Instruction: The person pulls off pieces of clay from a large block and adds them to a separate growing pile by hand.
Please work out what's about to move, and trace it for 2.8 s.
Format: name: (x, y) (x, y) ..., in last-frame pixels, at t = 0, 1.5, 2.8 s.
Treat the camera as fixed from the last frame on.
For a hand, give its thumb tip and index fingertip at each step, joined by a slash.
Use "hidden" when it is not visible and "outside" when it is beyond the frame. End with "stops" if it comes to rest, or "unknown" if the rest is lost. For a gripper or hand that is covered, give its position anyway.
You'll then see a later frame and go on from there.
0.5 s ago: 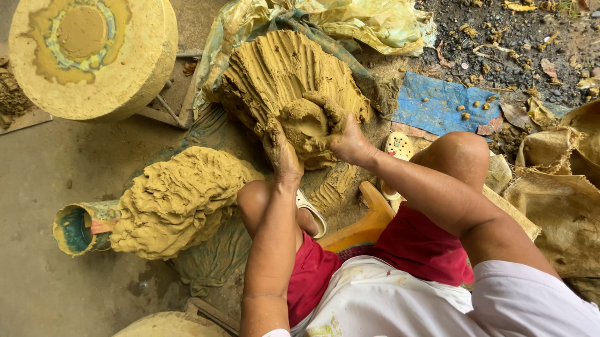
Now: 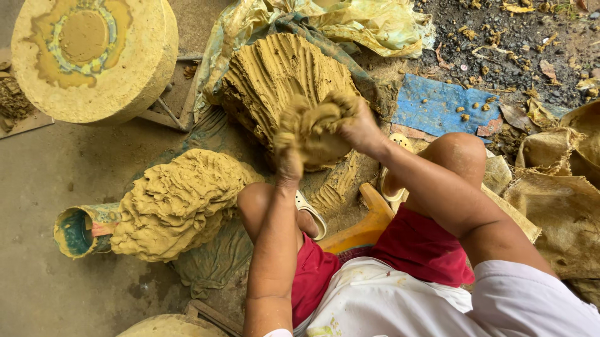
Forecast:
small lump of ochre clay: (316, 129) (317, 142) (319, 128)
left hand: (292, 139)/(292, 121) (300, 140)/(297, 135) (312, 140)/(298, 123)
right hand: (321, 117)/(330, 102) (323, 143)/(329, 107) (327, 128)/(331, 105)

